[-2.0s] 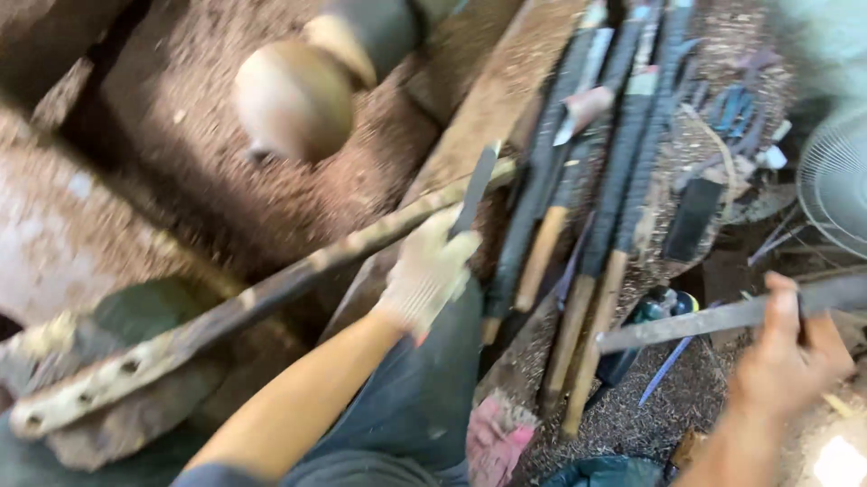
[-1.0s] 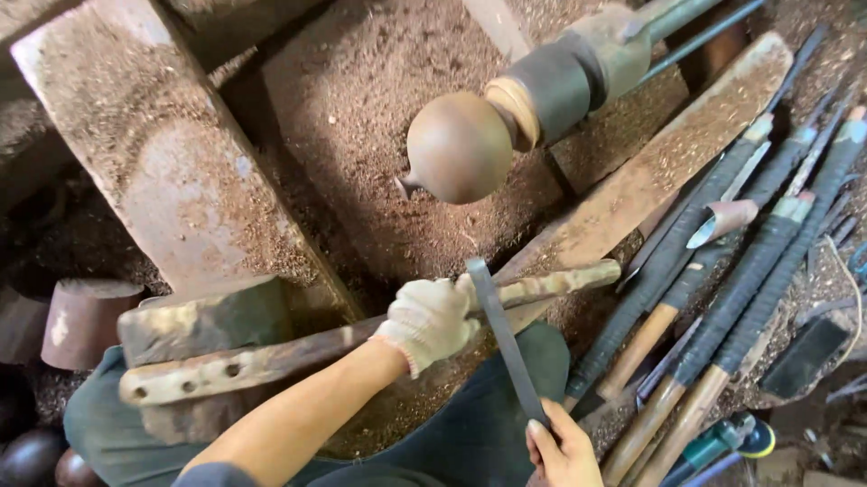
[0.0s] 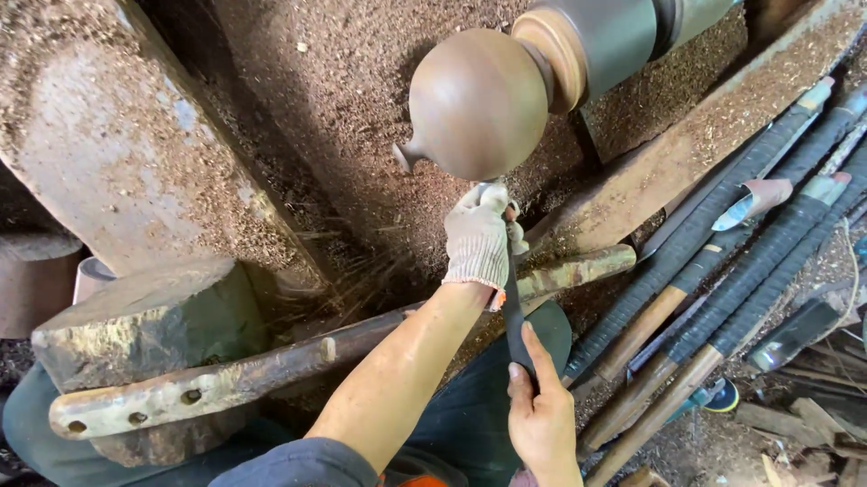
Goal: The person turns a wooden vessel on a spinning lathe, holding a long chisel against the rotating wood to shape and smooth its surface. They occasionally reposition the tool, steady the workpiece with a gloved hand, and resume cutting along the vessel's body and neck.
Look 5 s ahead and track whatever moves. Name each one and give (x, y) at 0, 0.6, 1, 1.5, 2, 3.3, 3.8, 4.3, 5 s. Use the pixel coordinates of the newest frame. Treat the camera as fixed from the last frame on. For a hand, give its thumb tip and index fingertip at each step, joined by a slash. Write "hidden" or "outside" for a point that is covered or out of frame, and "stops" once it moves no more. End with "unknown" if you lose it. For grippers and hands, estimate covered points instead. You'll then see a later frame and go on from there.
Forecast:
long flat steel chisel: (513, 311) (507, 320) (516, 316) (527, 296) (538, 288) (495, 327) (458, 322) (447, 322) (451, 321)
left hand: (504, 188)/(510, 200) (482, 184)/(494, 188) (481, 182)/(489, 177) (499, 182)/(506, 185) (507, 176)/(510, 182) (472, 211)/(471, 202) (481, 199)/(481, 210) (466, 197)/(470, 210) (455, 188)/(460, 199)
right hand: (516, 369)/(529, 329) (516, 367)/(522, 322) (528, 361)/(528, 319) (538, 360)/(544, 317) (552, 349)/(560, 307) (520, 398)/(519, 343) (449, 395)/(474, 344) (436, 389)/(459, 346) (452, 383)/(472, 337)

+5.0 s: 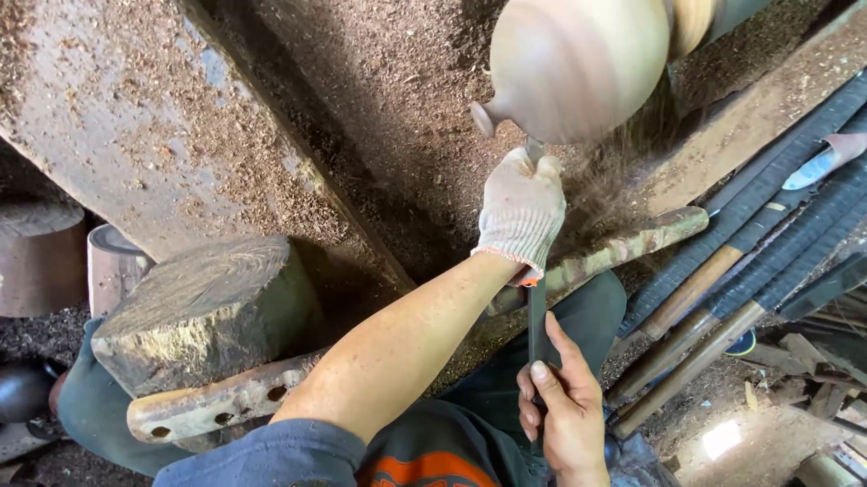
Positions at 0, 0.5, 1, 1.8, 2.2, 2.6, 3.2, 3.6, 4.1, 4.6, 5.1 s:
long flat steel chisel: (536, 304) (538, 303) (538, 299) (553, 287) (562, 285) (540, 288) (526, 292) (526, 290) (511, 294) stops
left hand: (550, 157)/(549, 168) (544, 154)/(541, 165) (545, 154)/(550, 158) (564, 156)/(563, 163) (569, 155)/(569, 165) (562, 151)/(565, 161) (536, 147)/(536, 161) (529, 145)/(525, 152) (527, 150)/(524, 159) (516, 149)/(505, 149) (515, 150)/(503, 138)
right hand: (536, 367)/(550, 317) (545, 363)/(547, 315) (540, 365)/(552, 317) (548, 369)/(568, 319) (562, 362)/(580, 316) (529, 361)/(552, 314) (527, 358)/(540, 311) (533, 357)/(537, 309) (510, 356)/(523, 307) (517, 354)/(521, 308) (522, 352)/(520, 303)

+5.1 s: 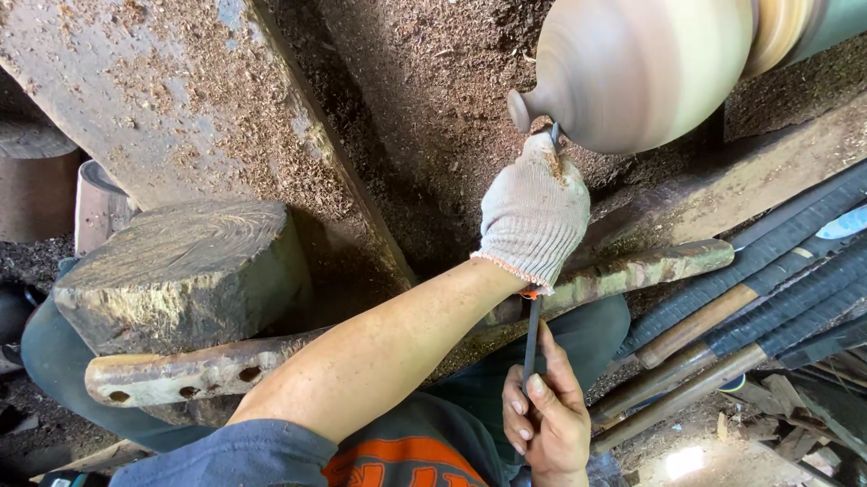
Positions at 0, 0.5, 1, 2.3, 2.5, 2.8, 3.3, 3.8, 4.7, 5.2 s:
long flat steel chisel: (534, 311) (535, 308) (535, 309) (554, 306) (550, 305) (544, 304) (541, 308) (541, 306) stops
left hand: (566, 159)/(553, 143) (566, 155)/(557, 145) (577, 157)/(573, 162) (599, 167)/(595, 170) (588, 164)/(587, 165) (576, 155)/(571, 160) (562, 162)/(550, 147) (569, 159)/(554, 139) stops
right hand: (537, 376)/(540, 322) (531, 377)/(542, 326) (521, 377)/(545, 327) (536, 377)/(564, 330) (532, 378)/(558, 331) (535, 379)/(555, 329) (541, 379)/(549, 327) (543, 373)/(549, 322) stops

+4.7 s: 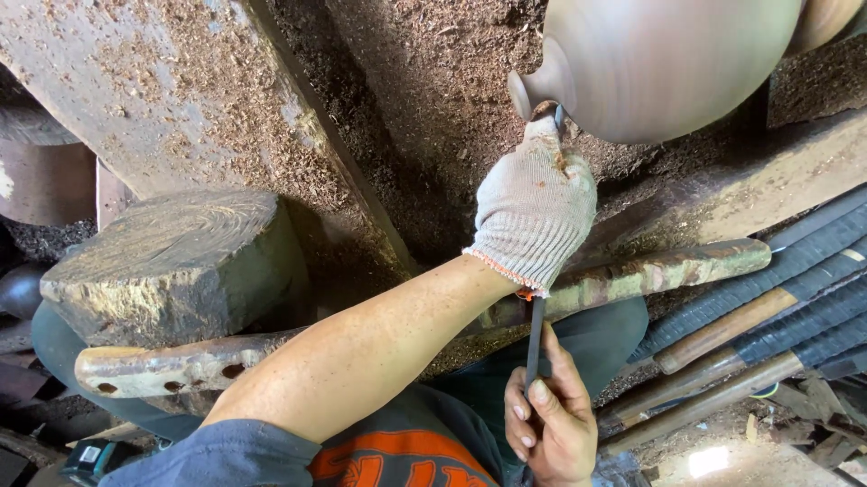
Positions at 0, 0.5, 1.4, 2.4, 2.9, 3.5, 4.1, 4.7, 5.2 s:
long flat steel chisel: (538, 311) (540, 306) (535, 307) (539, 303) (537, 304) (538, 310) (535, 301) (559, 298) (583, 304)
left hand: (569, 158)/(556, 131) (575, 152)/(562, 128) (582, 166)/(567, 180) (574, 152)/(560, 144) (573, 152)/(562, 132) (569, 147)/(556, 125) (575, 151)/(574, 145) (598, 162)/(603, 161) (631, 166)/(628, 169)
right hand: (541, 383)/(546, 326) (537, 381)/(547, 326) (538, 380)/(545, 323) (535, 379)/(549, 325) (534, 378)/(548, 324) (539, 383)/(545, 326) (521, 381)/(545, 328) (536, 383)/(570, 335) (559, 390)/(593, 345)

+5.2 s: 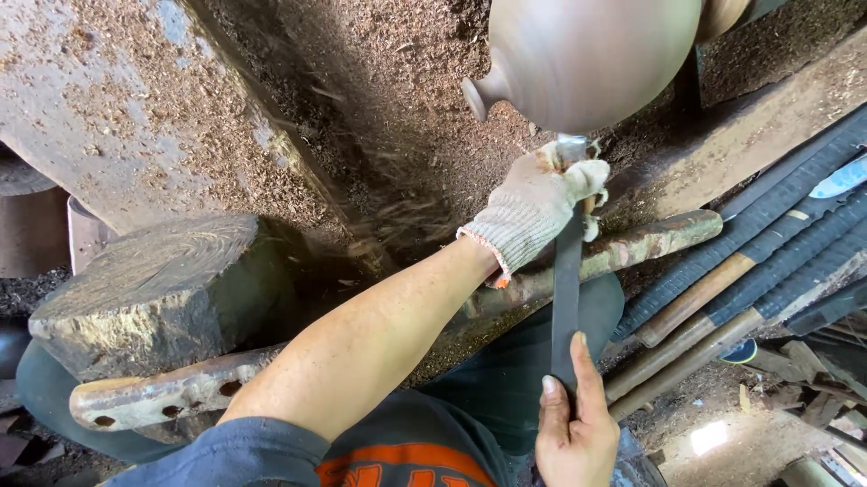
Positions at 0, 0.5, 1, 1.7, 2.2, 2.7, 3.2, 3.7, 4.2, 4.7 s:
long flat steel chisel: (566, 298) (523, 312) (523, 316) (513, 297) (500, 297) (473, 313) (485, 309) (516, 294) (559, 333) outside
left hand: (603, 167)/(600, 169) (558, 163)/(565, 163) (555, 174)/(542, 162) (522, 158)/(525, 165) (525, 145)/(528, 158) (506, 143)/(502, 143) (511, 150)/(509, 152) (529, 144)/(529, 156) (475, 57)/(481, 68) (488, 58)/(504, 75)
right hand: (548, 381)/(578, 337) (511, 385)/(538, 334) (515, 390)/(532, 335) (512, 382)/(534, 333) (486, 381)/(513, 325) (468, 386)/(485, 323) (478, 385)/(500, 328) (510, 380)/(534, 325) (566, 422)/(583, 368) (813, 356)/(854, 352)

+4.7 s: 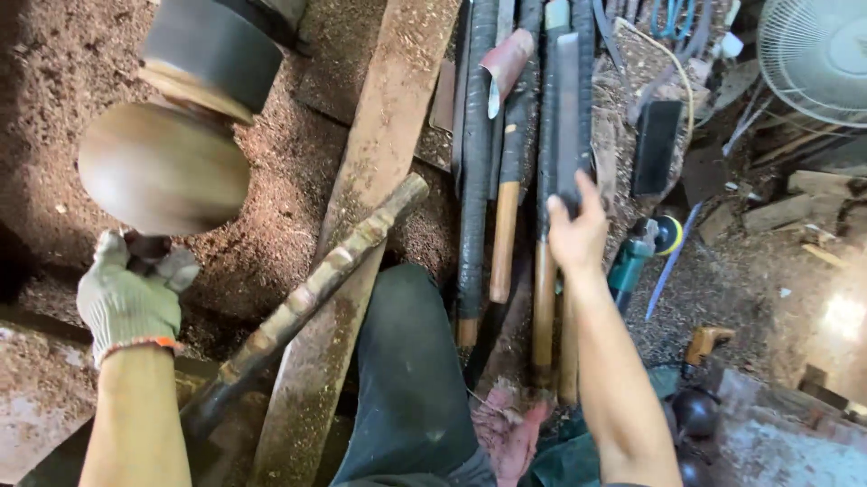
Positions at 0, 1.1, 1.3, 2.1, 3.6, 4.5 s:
short flat steel chisel: hidden hidden (538, 111) (466, 307) (261, 295) (244, 299)
wooden tool-rest pole with holes: (196, 413) (193, 435) (220, 413) (206, 393) (216, 412) (216, 412)
left hand: (102, 237)/(134, 233) outside/(184, 449) (250, 472)/(179, 452) (196, 412)/(158, 358) (195, 236)/(206, 243) (185, 237)/(199, 244)
right hand: (552, 203)/(579, 175) (492, 171)/(507, 142) (537, 152)/(551, 122) (477, 374)/(475, 313) (303, 330)/(297, 293) (276, 329)/(268, 295)

